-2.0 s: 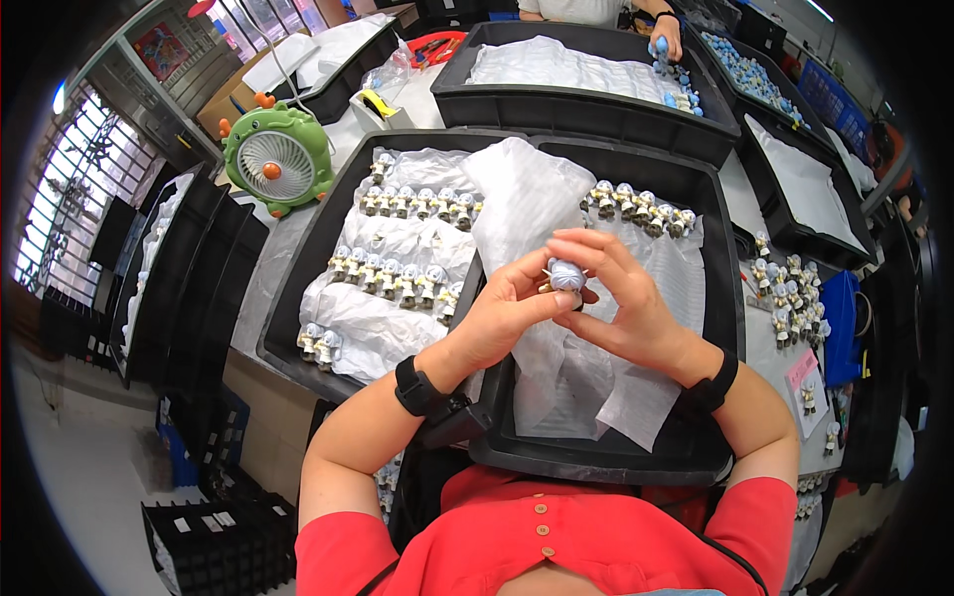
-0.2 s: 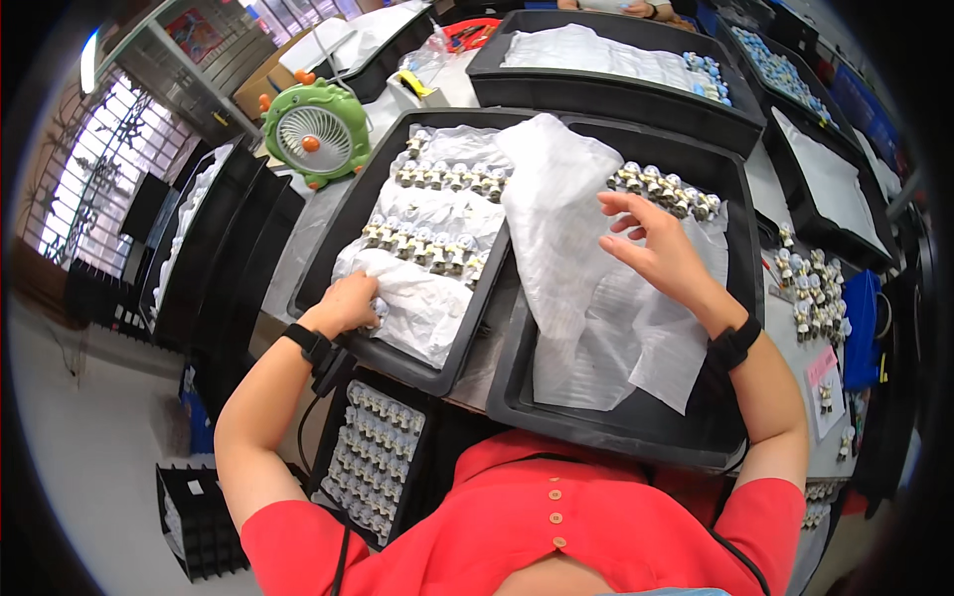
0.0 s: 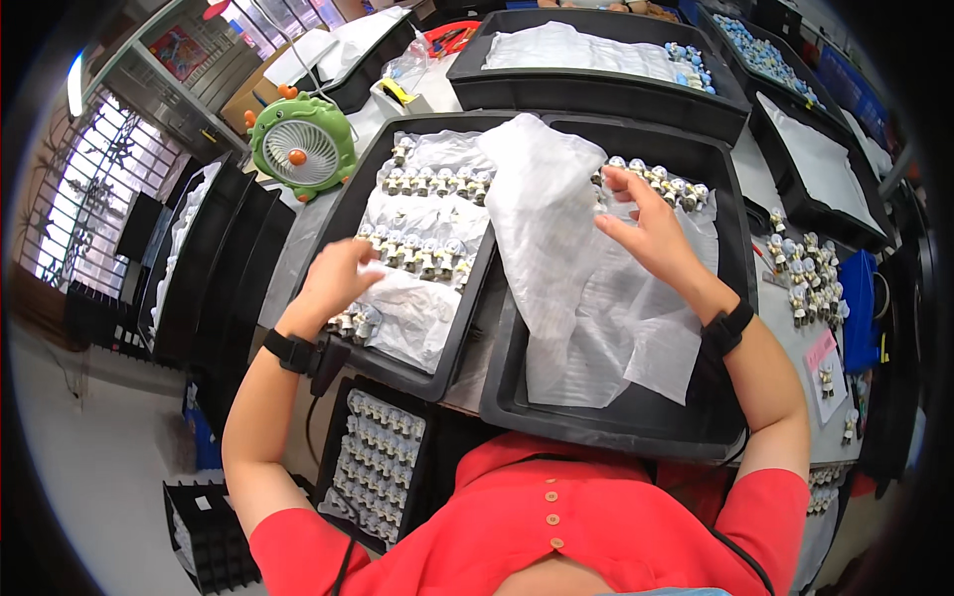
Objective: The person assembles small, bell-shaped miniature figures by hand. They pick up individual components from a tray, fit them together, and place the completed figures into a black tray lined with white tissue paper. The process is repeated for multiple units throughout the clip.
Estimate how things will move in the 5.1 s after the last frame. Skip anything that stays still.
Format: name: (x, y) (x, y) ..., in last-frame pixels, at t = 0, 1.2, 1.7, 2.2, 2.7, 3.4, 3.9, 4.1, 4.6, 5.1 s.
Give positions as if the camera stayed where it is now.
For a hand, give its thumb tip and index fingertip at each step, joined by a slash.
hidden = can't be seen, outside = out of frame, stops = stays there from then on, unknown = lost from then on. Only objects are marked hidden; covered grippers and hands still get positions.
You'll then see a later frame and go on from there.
translucent white foam sheet: (540, 206) (559, 192) (547, 172) (560, 159) (542, 153) stops
white-haired miniature figurine: hidden hidden (555, 271) (555, 271) (557, 275) (561, 260) (565, 246) (569, 246) (571, 245) (569, 237)
left hand: (381, 284)/(374, 265) (537, 248)/(524, 224) (535, 256)/(536, 278) (560, 218)/(529, 201) (541, 477)/(579, 419) (582, 247)/(603, 249) (553, 230)/(568, 209) (558, 234)/(576, 215) (567, 234)/(575, 213) (552, 221)/(574, 202)
right hand: (601, 221)/(607, 173) (549, 327)/(528, 303) (565, 308)/(552, 282) (567, 307)/(559, 285) (569, 298)/(561, 276) (568, 331)/(554, 299) (580, 259)/(572, 219) (589, 253)/(572, 214) (593, 248)/(571, 211) (590, 243)/(577, 205)

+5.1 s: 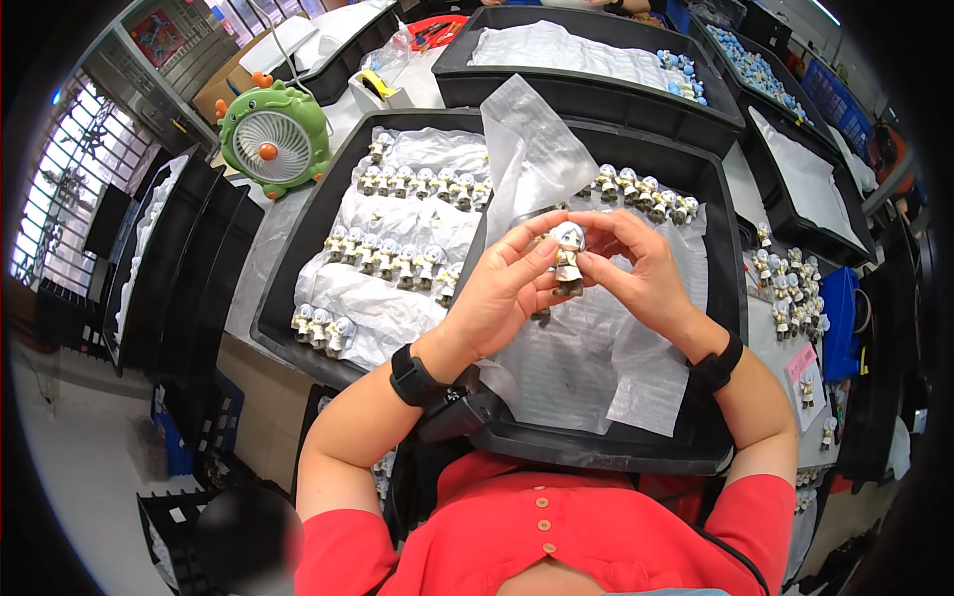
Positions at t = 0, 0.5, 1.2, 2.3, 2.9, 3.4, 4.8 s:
left hand: (548, 238)/(568, 216) (541, 230)/(561, 209) (545, 238)/(562, 235) (561, 248)/(577, 238) (562, 246)/(576, 240) (561, 246)/(577, 238) (574, 262)/(577, 233)
right hand: (584, 260)/(572, 219) (563, 309)/(565, 212) (563, 303)/(572, 219) (558, 310)/(556, 224) stops

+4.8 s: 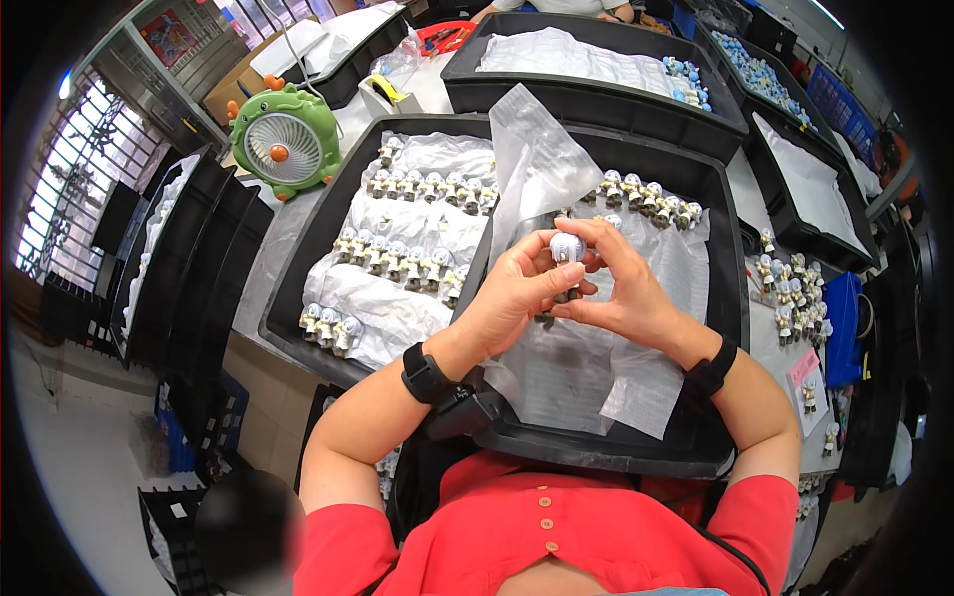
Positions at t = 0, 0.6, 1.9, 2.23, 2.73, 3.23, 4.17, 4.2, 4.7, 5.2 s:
left hand: (578, 265)/(581, 236) (586, 282)/(584, 231) (556, 246)/(577, 245) (561, 250)/(574, 237) (568, 255)/(578, 234) stops
right hand: (563, 311)/(562, 225) (562, 310)/(563, 221) (569, 303)/(564, 228) (568, 303)/(562, 226) (588, 257)/(564, 222) (591, 254)/(565, 220) (565, 316)/(560, 224) stops

